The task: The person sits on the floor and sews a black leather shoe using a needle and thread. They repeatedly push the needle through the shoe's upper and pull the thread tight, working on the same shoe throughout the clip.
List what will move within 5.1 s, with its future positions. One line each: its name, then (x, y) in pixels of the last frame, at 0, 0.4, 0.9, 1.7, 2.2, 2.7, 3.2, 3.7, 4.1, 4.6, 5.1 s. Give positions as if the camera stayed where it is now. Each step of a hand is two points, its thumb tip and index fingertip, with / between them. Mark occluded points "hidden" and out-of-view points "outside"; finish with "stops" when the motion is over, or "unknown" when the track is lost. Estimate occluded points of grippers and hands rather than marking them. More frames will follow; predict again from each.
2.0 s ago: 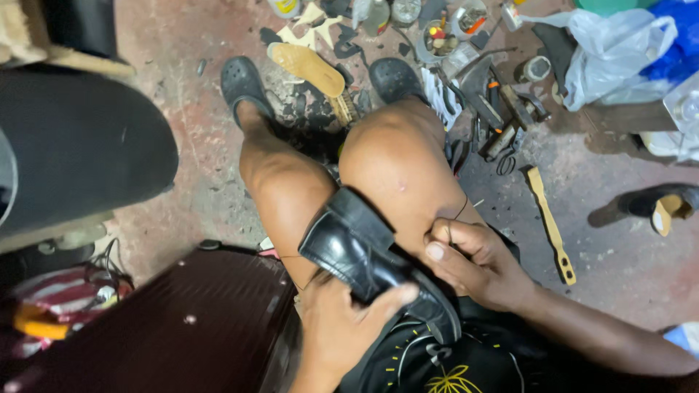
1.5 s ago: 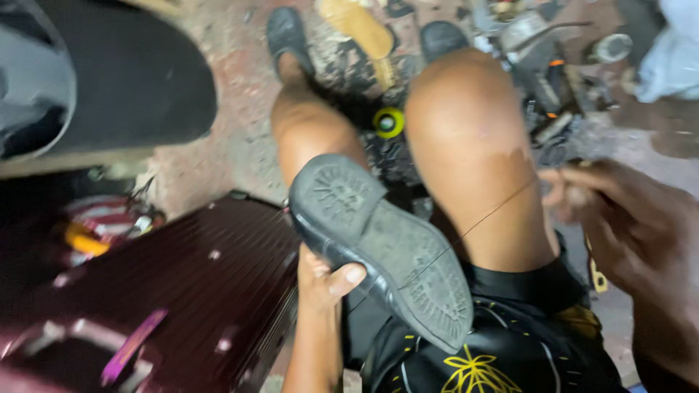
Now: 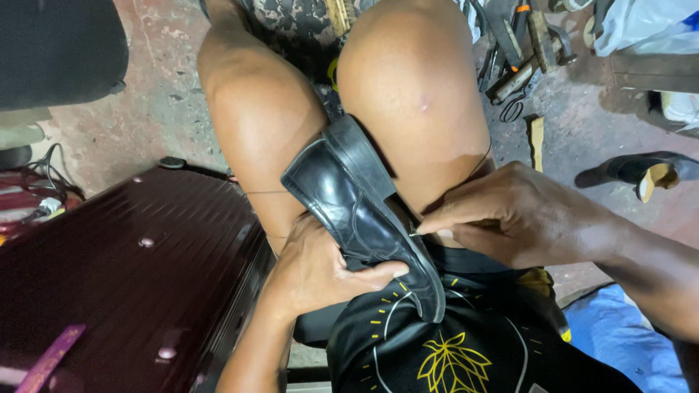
black leather shoe: (366, 218) (363, 204) (375, 209) (373, 209) (375, 212) (371, 208) (371, 207) (373, 213) (376, 211) (381, 212) (380, 195)
stitching awl with wooden handle: (424, 233) (415, 232) (455, 213) (459, 207) (438, 226) (427, 233) (424, 235) (428, 228) (435, 219) (500, 187) (477, 202)
black thread: (478, 166) (478, 166) (266, 224) (327, 215) (484, 154) (482, 163) (482, 162) (485, 157) (482, 164) (444, 195) (448, 201)
left hand: (401, 271)/(383, 234) (408, 257)/(387, 224) (184, 205)/(200, 215) (307, 206)/(328, 203) (364, 226)/(370, 221) (373, 230)/(373, 222) (376, 229)/(376, 220) (353, 233)/(361, 227) (348, 243)/(354, 231) (366, 245)/(332, 233) (471, 217)/(469, 198)
right hand: (453, 233)/(421, 226) (413, 228)/(418, 229) (442, 225)/(431, 218) (440, 220)/(429, 220) (440, 225)/(425, 215) (434, 236)/(423, 223) (432, 244)/(422, 226) (459, 236)/(442, 222) (443, 228)/(489, 207) (498, 188)/(555, 189) (497, 210)/(528, 202)

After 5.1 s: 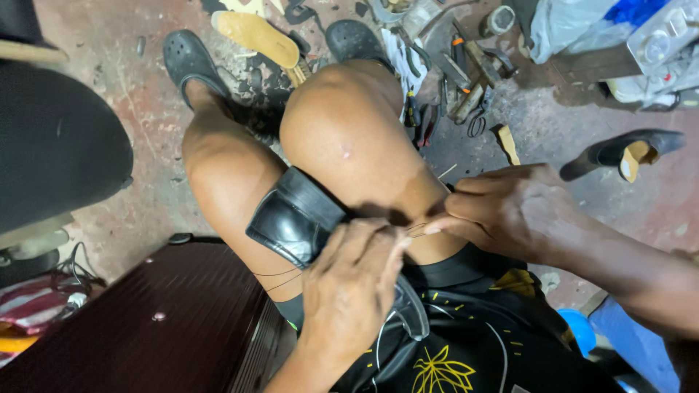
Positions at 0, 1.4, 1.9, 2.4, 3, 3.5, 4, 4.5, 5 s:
black leather shoe: (322, 240) (323, 245) (322, 226) (342, 241) (336, 251) (337, 254) (336, 252) (336, 255) (337, 258)
stitching awl with wooden handle: (426, 226) (658, 23) (536, 136) (414, 248) (404, 253) (407, 253) (390, 247) (441, 208) (382, 219)
black thread: (413, 228) (424, 191) (421, 182) (421, 182) (285, 271) (426, 193) (432, 188) (404, 236) (423, 188)
left hand: (404, 243)/(398, 227) (409, 293)/(364, 190) (399, 258)/(348, 168) (308, 251)/(308, 236) (193, 267)/(181, 302) (320, 271)/(308, 269) (315, 273)/(296, 279) (312, 272)/(317, 271) (330, 269)/(326, 260)
right hand: (443, 229)/(469, 216) (617, 58)/(644, 54) (414, 244)/(391, 222) (395, 276)/(377, 238) (376, 289)/(365, 244) (386, 286)/(367, 236) (391, 292)/(358, 211) (417, 232)/(426, 237) (363, 234)/(379, 242)

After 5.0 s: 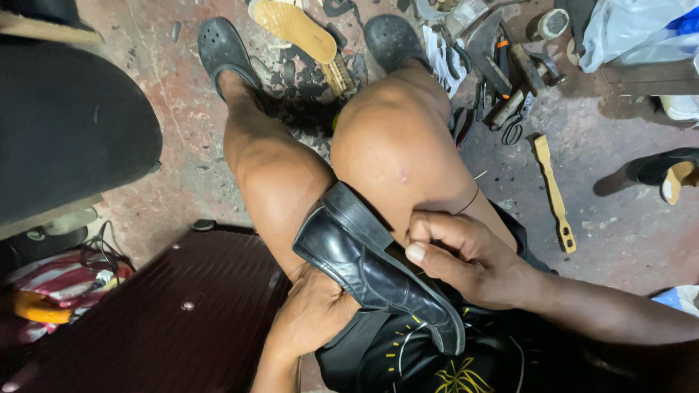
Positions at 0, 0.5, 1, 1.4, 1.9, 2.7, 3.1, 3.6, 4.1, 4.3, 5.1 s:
black leather shoe: (375, 269) (378, 264) (355, 286) (352, 294) (357, 276) (353, 257) (372, 269) (391, 253) (380, 260) (375, 260) (373, 271)
stitching awl with wooden handle: (434, 240) (436, 234) (438, 281) (395, 330) (409, 299) (396, 277) (449, 261) (468, 234) (461, 243) (456, 256) (419, 277)
black thread: (467, 203) (468, 199) (460, 195) (460, 195) (460, 195) (460, 195) (318, 288) (327, 286) (334, 276) (359, 258) (446, 190)
left hand: (369, 281)/(362, 268) (377, 292)/(364, 266) (337, 317)/(321, 252) (344, 333)/(332, 266) (374, 314)/(366, 290) (394, 300)/(380, 277) (274, 291)/(282, 281) (284, 300)/(275, 286) (297, 283)/(306, 294) (335, 270)/(344, 273) (357, 279)/(357, 282)
right hand: (412, 255)/(428, 264) (431, 243)/(434, 263) (471, 292)/(446, 275) (437, 334)/(403, 327) (442, 300)/(408, 290) (399, 281)/(402, 274) (425, 279)/(421, 271) (443, 256)/(433, 250) (435, 262)/(425, 256) (426, 270)/(418, 265) (434, 285)/(424, 275)

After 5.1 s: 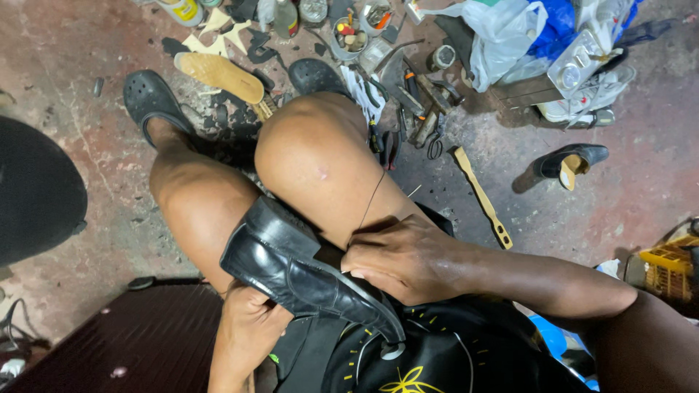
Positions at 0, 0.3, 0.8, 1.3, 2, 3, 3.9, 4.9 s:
black leather shoe: (309, 278) (308, 274) (308, 273) (312, 269) (292, 267) (299, 273) (293, 273) (299, 270)
stitching awl with wooden handle: (347, 272) (348, 273) (349, 271) (359, 258) (384, 245) (416, 269) (379, 275) (367, 264)
black thread: (371, 199) (371, 199) (370, 198) (369, 206) (363, 205) (382, 280) (384, 214) (262, 310)
left hand: (297, 293)/(299, 297) (304, 289)/(305, 286) (300, 294)/(301, 289) (301, 299)/(276, 316) (366, 269)/(351, 256) (360, 310)/(341, 250) (370, 306)/(317, 227) (222, 303)/(212, 337)
right hand: (361, 276)/(351, 269) (358, 277)/(348, 269) (361, 276)/(359, 258) (363, 262)/(396, 239) (392, 251)/(413, 231) (398, 291)/(395, 291) (392, 261)/(366, 235) (348, 309)/(330, 258)

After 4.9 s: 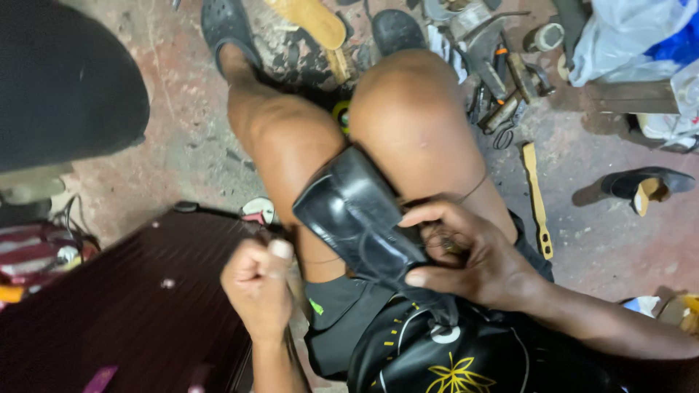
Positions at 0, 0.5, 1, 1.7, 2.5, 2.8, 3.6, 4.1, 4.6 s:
black leather shoe: (371, 231) (398, 212) (396, 214) (386, 174) (362, 229) (358, 233) (363, 235) stops
stitching awl with wooden handle: (446, 242) hidden hidden hidden (446, 244) (434, 251) (522, 176) (455, 204) (458, 183)
black thread: (319, 261) (332, 260) (339, 252) (314, 220) (469, 186) (473, 192) (458, 219) (473, 167) (476, 158)
left hand: (288, 246)/(272, 275) (331, 262)/(316, 221) (332, 258)/(322, 258) (261, 227)/(247, 251) (346, 254)/(343, 242) (340, 258)/(324, 263) (343, 268)/(346, 253) (355, 265)/(314, 275) (368, 276)/(350, 240)
right hand: (415, 282)/(406, 227) (441, 253)/(435, 204) (436, 257)/(426, 209) (385, 208)/(378, 178) (428, 280)/(415, 197) (445, 294)/(410, 216) (522, 178)/(502, 194) (443, 220)/(453, 234) (448, 194)/(461, 219)

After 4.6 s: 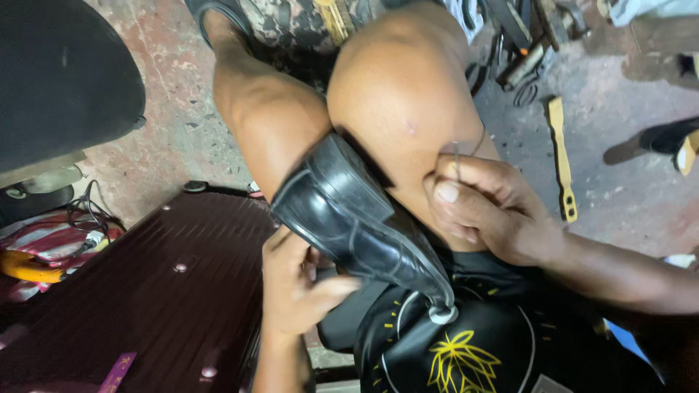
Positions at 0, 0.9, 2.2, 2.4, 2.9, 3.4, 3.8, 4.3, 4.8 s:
black leather shoe: (358, 226) (346, 259) (357, 216) (355, 214) (367, 224) stops
stitching awl with wooden handle: (457, 172) (376, 288) (405, 231) (397, 239) (455, 211) (459, 204) (454, 207) (419, 225) (412, 229)
black thread: (478, 142) (472, 168) (472, 168) (472, 168) (294, 250) (331, 259) (319, 252) (487, 148) (481, 158)
left hand: (362, 274)/(343, 235) (323, 289)/(319, 220) (397, 263)/(385, 238) (397, 258)/(388, 241) (230, 241)/(246, 248) (349, 252)/(353, 242) (287, 230)/(303, 225) (351, 239)/(354, 233) (361, 240)/(362, 234)
right hand: (445, 187)/(461, 212) (428, 297)/(389, 282) (434, 241)/(406, 223) (408, 241)/(404, 228) (423, 225)/(418, 224) (432, 225)/(420, 221) (429, 228)/(413, 220) (425, 227)/(411, 218) (424, 235)/(405, 221)

